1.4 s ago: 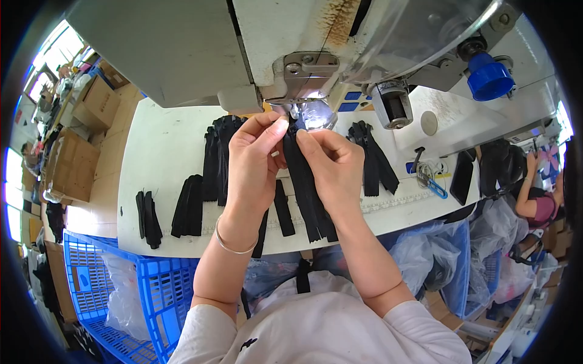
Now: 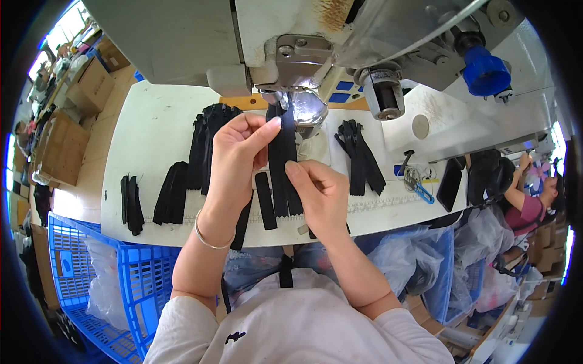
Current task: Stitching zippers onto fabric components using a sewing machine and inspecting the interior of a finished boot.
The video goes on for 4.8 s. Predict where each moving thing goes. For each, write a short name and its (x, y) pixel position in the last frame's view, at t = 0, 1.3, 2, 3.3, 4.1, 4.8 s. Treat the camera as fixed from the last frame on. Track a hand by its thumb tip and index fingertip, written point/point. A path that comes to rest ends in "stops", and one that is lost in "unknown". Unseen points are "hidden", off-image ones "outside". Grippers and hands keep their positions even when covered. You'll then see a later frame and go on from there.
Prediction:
black zipper: hidden (392, 140) (396, 162) (311, 237) (315, 238) (315, 229)
black zipper: hidden (361, 158) (367, 153) (365, 144) stops
left hand: (273, 122)/(271, 130) (237, 146)/(229, 136) (370, 156)/(365, 142) (260, 184)/(254, 173) (301, 216)/(305, 206) (305, 218)/(301, 203)
right hand: (288, 166)/(289, 178) (380, 137)/(390, 130) (390, 154)/(393, 168) (311, 235)/(313, 236) (316, 227)/(320, 223) (313, 228)/(325, 225)

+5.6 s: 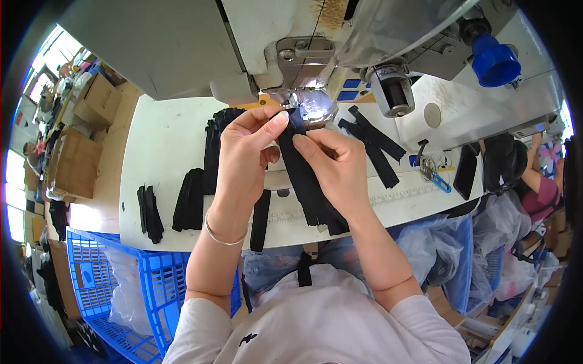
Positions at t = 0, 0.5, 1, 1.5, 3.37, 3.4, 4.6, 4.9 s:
left hand: (281, 116)/(280, 113) (280, 108)/(281, 110) (292, 147)/(284, 143) (289, 145)/(288, 149) (330, 191)/(332, 175) (341, 190)/(343, 172) (304, 223)/(296, 214) (263, 197)/(260, 189)
right hand: (299, 140)/(303, 146) (299, 133)/(298, 139) (300, 188)/(306, 190) (307, 187)/(307, 187) (379, 123)/(383, 119) (378, 125)/(382, 121) (331, 247)/(334, 242) (323, 249)/(321, 240)

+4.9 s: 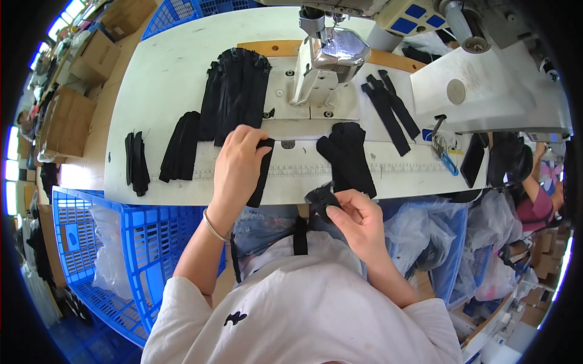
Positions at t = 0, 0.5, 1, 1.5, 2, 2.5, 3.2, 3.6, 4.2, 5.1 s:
black zipper: (324, 204) (318, 205) (320, 209) (313, 210) (337, 195) (340, 198) (320, 126) (320, 118) (319, 112) (316, 117)
black fabric strip: (261, 173) (292, 170) (291, 170) (291, 171) (308, 162) stops
left hand: (266, 148)/(263, 140) (289, 146)/(286, 134) (287, 152)/(282, 140) (285, 151)/(283, 137) (323, 172)/(325, 160) (327, 177)/(326, 162) (306, 58)/(309, 56) (303, 47)/(306, 45) (310, 78)/(303, 75) (310, 86)/(307, 95)
right hand: (328, 212)/(326, 202) (321, 203)/(324, 195) (323, 209)/(326, 201) (320, 211)/(324, 205) (335, 188)/(339, 182) (338, 185)/(344, 182) (321, 92)/(323, 102) (323, 76)/(325, 89) (322, 98)/(325, 103) (324, 134)/(321, 143)

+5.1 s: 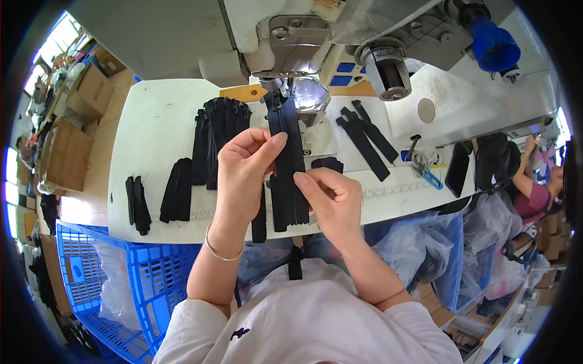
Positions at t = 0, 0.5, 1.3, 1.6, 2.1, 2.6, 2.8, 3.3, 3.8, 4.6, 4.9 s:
black zipper: (288, 162) (286, 133) (237, 137) (237, 129) hidden hidden hidden hidden hidden hidden hidden
black zipper: (364, 146) (364, 146) (352, 164) (357, 159) (334, 210) (340, 229) (357, 228) (349, 240) (339, 229) (328, 226) (328, 226)
black fabric strip: (278, 209) (278, 209) (278, 209) (278, 209) (278, 209) (278, 209) (282, 205) (282, 204) (286, 188) hidden hidden
left hand: (280, 134)/(279, 142) (268, 89)/(269, 98) (230, 111)/(230, 114) (253, 150)/(241, 143) (332, 210)/(325, 198) (312, 228)/(318, 215) (280, 193)/(280, 180) (279, 188)/(274, 171) (281, 177)/(277, 165) (316, 215)/(312, 197) (314, 213)/(310, 195)
right hand: (297, 176)/(297, 183) (292, 123)/(295, 135) (353, 148)/(357, 140) (356, 148)/(359, 138) (337, 216)/(332, 208) (349, 227)/(347, 220) (345, 231)/(344, 227) (347, 227)/(347, 218) (342, 227)/(343, 221) (328, 215)/(332, 211) (324, 213)/(328, 210)

